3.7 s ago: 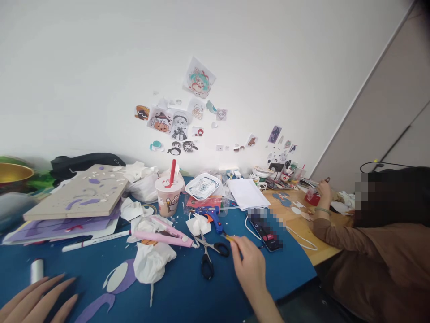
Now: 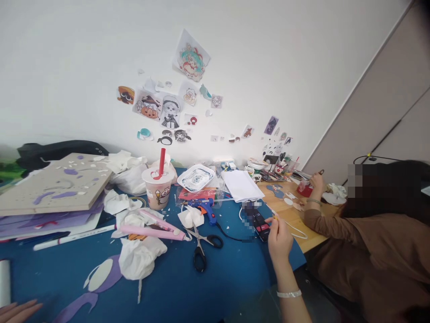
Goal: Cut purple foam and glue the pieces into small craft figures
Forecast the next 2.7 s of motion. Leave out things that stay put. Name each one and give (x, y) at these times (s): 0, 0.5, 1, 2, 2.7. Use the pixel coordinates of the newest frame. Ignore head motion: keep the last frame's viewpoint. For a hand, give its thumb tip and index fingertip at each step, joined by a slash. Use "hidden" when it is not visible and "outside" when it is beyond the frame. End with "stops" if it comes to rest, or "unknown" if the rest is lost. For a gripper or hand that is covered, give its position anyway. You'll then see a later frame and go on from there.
yellow tweezers: (275, 215) (176, 255) (164, 251) (168, 258) (266, 208)
crumpled white tissue: (140, 257) (140, 257) (151, 247) (162, 251) (156, 252)
right hand: (273, 220)/(267, 219) (190, 256)/(179, 248) (177, 254)/(168, 242) (181, 269)/(172, 263) (261, 214)/(265, 211)

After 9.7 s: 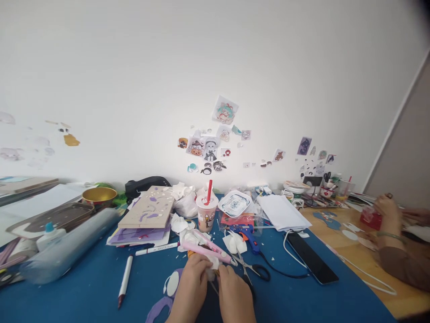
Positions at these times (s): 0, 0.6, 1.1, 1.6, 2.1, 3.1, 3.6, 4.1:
yellow tweezers: (219, 272) (220, 264) (223, 263) (215, 264) (214, 263) (250, 275) (270, 282) (240, 275)
crumpled white tissue: (212, 266) (216, 259) (212, 267) (209, 269) (210, 272) (219, 284) (229, 283) (221, 282)
left hand: (203, 267)/(214, 269) (204, 275)/(221, 254) (205, 259)/(212, 255) (203, 253)/(208, 251) (206, 255)/(210, 254) (220, 269)/(219, 273) (229, 286)/(238, 277) (194, 288)/(210, 262)
right hand: (228, 276)/(218, 277) (227, 268)/(218, 258) (230, 269)/(221, 258) (222, 271)/(214, 263) (226, 274)/(215, 263) (234, 280)/(226, 283) (270, 291)/(267, 281) (243, 286)/(237, 273)

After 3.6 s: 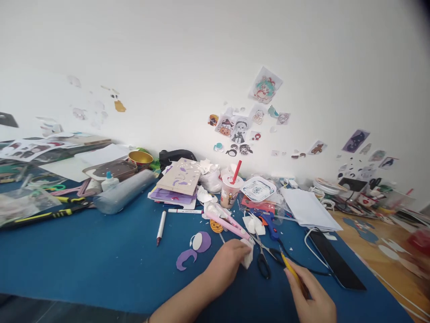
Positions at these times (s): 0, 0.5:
yellow tweezers: (289, 266) (260, 251)
left hand: (247, 257)/(256, 252) (217, 249)/(233, 233)
right hand: (288, 273)/(285, 264) (264, 261)/(257, 249)

